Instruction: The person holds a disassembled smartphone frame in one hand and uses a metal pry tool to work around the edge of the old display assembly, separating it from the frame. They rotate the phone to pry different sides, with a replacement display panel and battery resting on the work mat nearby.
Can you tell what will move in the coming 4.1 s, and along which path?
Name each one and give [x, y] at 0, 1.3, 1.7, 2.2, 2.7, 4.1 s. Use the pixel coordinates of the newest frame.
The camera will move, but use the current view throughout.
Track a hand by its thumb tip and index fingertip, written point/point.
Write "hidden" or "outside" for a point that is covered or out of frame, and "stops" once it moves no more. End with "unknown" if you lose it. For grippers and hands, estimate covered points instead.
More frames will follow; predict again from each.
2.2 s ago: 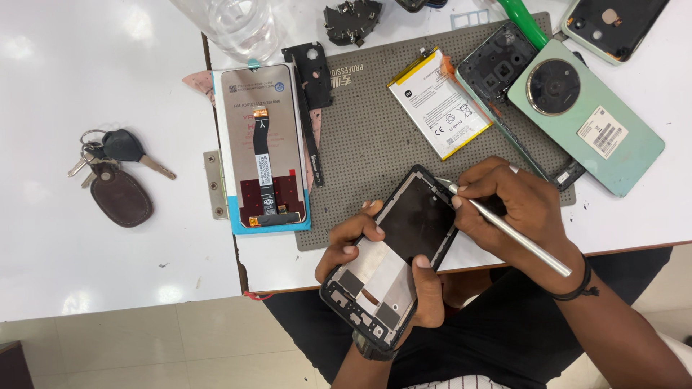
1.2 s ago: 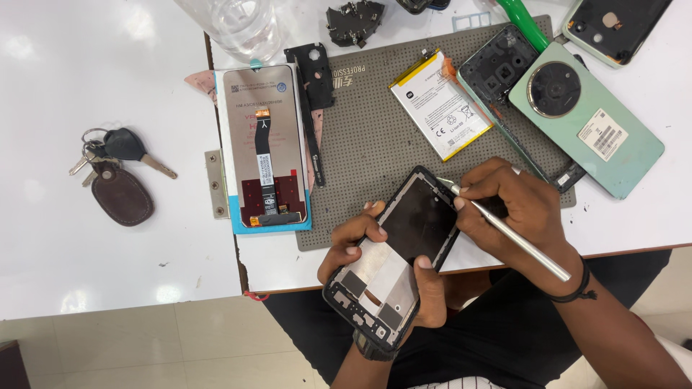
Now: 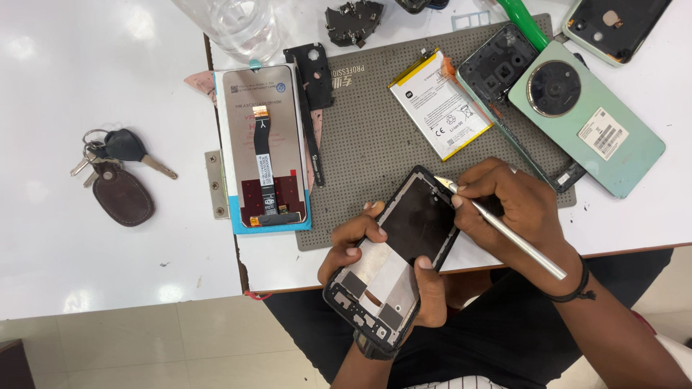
silver metal pry tool: [501, 228] [487, 235] [498, 231] [495, 231] [493, 229] [484, 224]
right hand: [454, 201]/[472, 196] [454, 210]/[470, 200] [457, 207]/[472, 199] [456, 208]/[471, 199] [452, 206]/[467, 196] [447, 203]/[455, 194]

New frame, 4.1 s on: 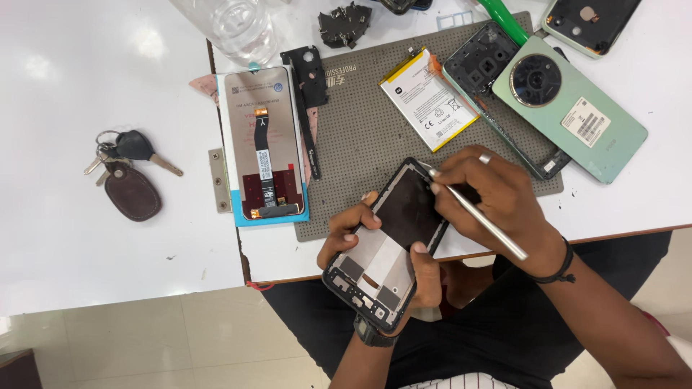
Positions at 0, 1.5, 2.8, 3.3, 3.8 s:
black smartphone frame with silver plate: [387, 245] [396, 236] [408, 253] stops
left hand: [417, 246]/[358, 232] [390, 259]/[349, 242] [378, 267]/[371, 274] [378, 264]/[370, 275] [377, 261]/[366, 271]
right hand: [438, 192]/[445, 183] [438, 200]/[453, 189] [447, 206]/[462, 196] [443, 213]/[459, 202] [439, 215]/[451, 195]

